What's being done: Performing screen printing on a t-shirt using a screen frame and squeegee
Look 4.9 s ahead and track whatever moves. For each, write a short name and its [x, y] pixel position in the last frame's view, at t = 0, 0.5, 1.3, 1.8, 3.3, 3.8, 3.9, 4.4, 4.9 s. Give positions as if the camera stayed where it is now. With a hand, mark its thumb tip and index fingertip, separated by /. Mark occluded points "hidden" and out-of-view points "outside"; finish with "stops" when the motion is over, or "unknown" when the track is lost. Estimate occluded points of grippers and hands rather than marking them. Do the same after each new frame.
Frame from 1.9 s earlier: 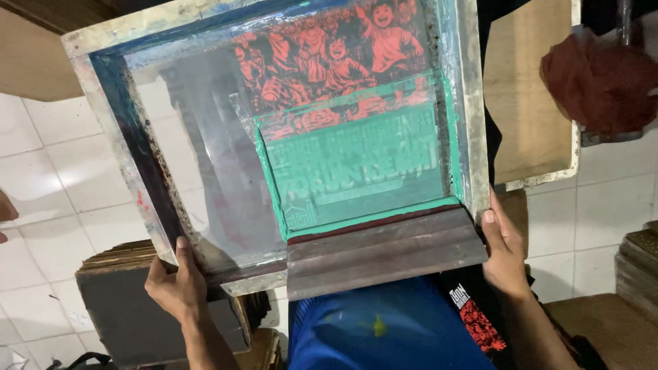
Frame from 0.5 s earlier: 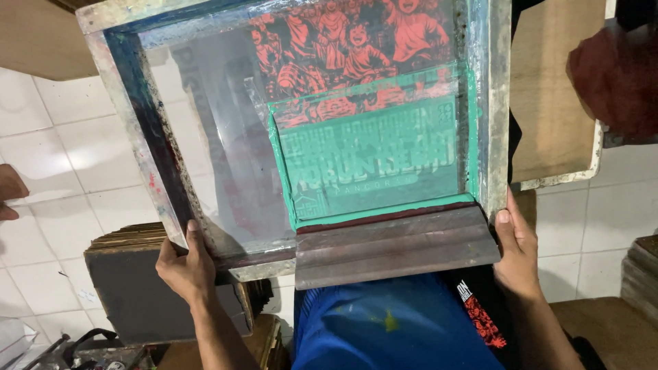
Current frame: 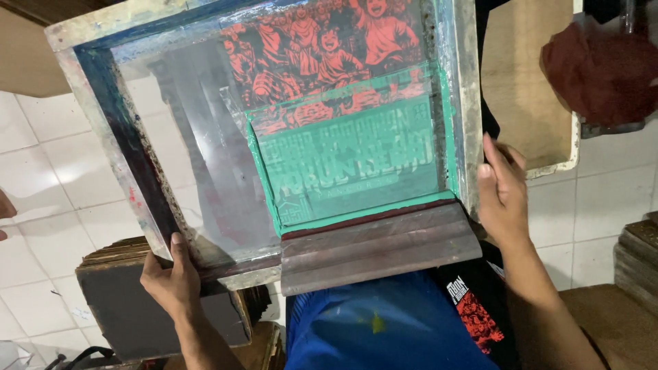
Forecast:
screen printing frame: [283, 134] [282, 126] [280, 121] [279, 126] [285, 129] [274, 133] [274, 132] [276, 133] [271, 136]
left hand: [174, 238]/[178, 248] [175, 236]/[178, 255] [172, 236]/[176, 250] [164, 249]/[131, 251] [237, 268]/[270, 246] [238, 267]/[272, 266] [238, 268]/[273, 269] [237, 271]/[286, 279] [263, 266]/[267, 278]
right hand: [482, 169]/[487, 140] [484, 144]/[488, 115] [480, 145]/[484, 115] [481, 144]/[484, 115] [481, 144]/[485, 115] [481, 142]/[484, 114] stops

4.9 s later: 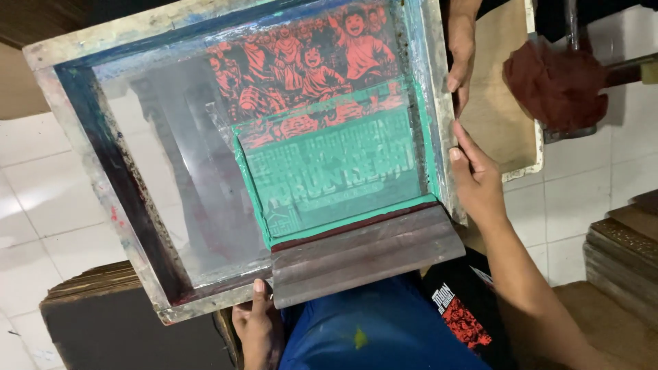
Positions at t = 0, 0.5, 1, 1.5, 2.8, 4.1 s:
screen printing frame: [262, 152] [263, 150] [283, 144] [282, 144] [267, 146] [283, 142]
squeegee: [365, 255] [360, 254] [366, 239] [343, 159] [353, 241] [361, 260]
left hand: [256, 282]/[260, 295] [261, 281]/[253, 303] [262, 283]/[252, 275] [261, 283]/[254, 280] stops
right hand: [455, 152]/[456, 126] [382, 269]/[347, 251] [377, 244]/[359, 232] [349, 164]/[336, 153] [371, 241]/[345, 232] [367, 258]/[352, 252]

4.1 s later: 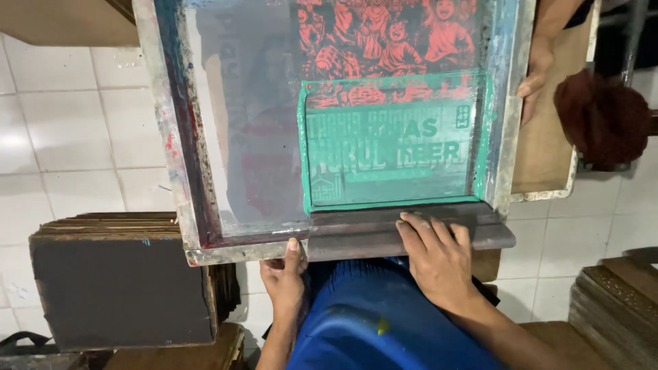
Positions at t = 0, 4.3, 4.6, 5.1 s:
screen printing frame: [339, 108] [160, 180] [296, 117] [332, 114]
squeegee: [408, 232] [300, 295] [382, 247] [402, 238]
left hand: [292, 242]/[285, 241] [64, 300]/[89, 329] [160, 208]/[167, 231] [192, 193]/[198, 220]
right hand: [414, 231]/[399, 223] [423, 232]/[423, 211] [493, 228]/[493, 199] [498, 236]/[529, 210]

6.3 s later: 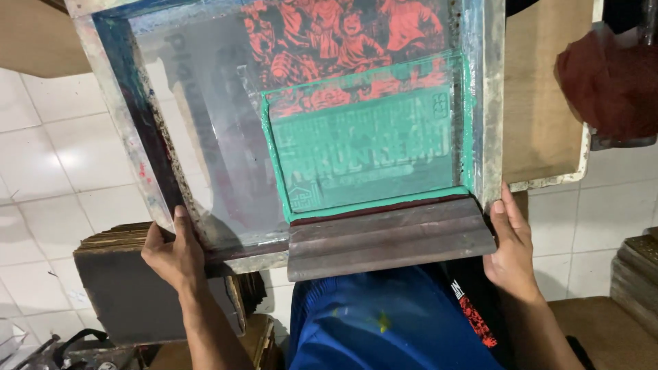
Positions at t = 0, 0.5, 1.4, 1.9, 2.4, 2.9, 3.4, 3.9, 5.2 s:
screen printing frame: [303, 121] [306, 121] [298, 120] [289, 121] [292, 116] [292, 121] [309, 119] [313, 117] [297, 116]
left hand: [180, 210]/[183, 223] [178, 212]/[171, 236] [183, 211]/[178, 219] [178, 210]/[184, 228] [160, 232]/[140, 222] [232, 256]/[273, 246] [247, 256]/[285, 238] [248, 256]/[277, 237] [246, 257]/[289, 265]
right hand: [496, 206]/[502, 186] [496, 206]/[501, 185] [495, 210]/[501, 191] [493, 209]/[499, 184] [514, 151]/[514, 131] [501, 81]/[485, 83] [507, 77]/[512, 112] [509, 76]/[520, 114] [505, 75]/[507, 111]

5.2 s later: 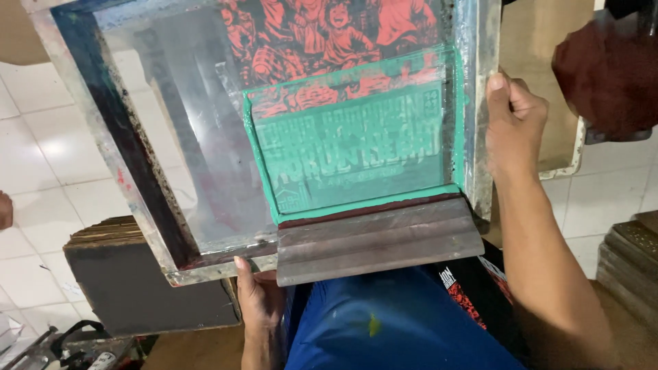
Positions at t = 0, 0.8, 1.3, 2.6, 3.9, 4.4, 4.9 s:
squeegee: [377, 241] [378, 241] [377, 242] [374, 245] [377, 236] [357, 80] [348, 134]
left hand: [236, 261]/[279, 267] [235, 260]/[286, 258] [237, 260]/[263, 245] [265, 255]/[262, 269] [268, 259]/[260, 251] [267, 257]/[263, 261] [262, 259]/[254, 271]
right hand: [498, 76]/[499, 114] [496, 77]/[477, 90] [495, 80]/[477, 99] [490, 79]/[490, 81] [385, 241]/[365, 230] [351, 100]/[358, 87] [354, 135]/[329, 125]

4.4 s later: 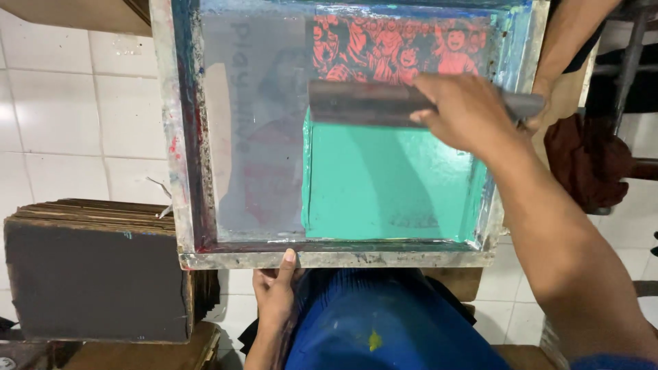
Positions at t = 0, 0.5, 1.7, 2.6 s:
squeegee: [424, 105] [414, 145] [411, 153] [412, 171]
left hand: [289, 252]/[281, 256] [287, 252]/[270, 265] [289, 254]/[278, 246] [287, 254]/[278, 251]
right hand: [414, 120]/[423, 111] [419, 147]/[399, 134] [421, 166]/[398, 146] [419, 178]/[397, 161]

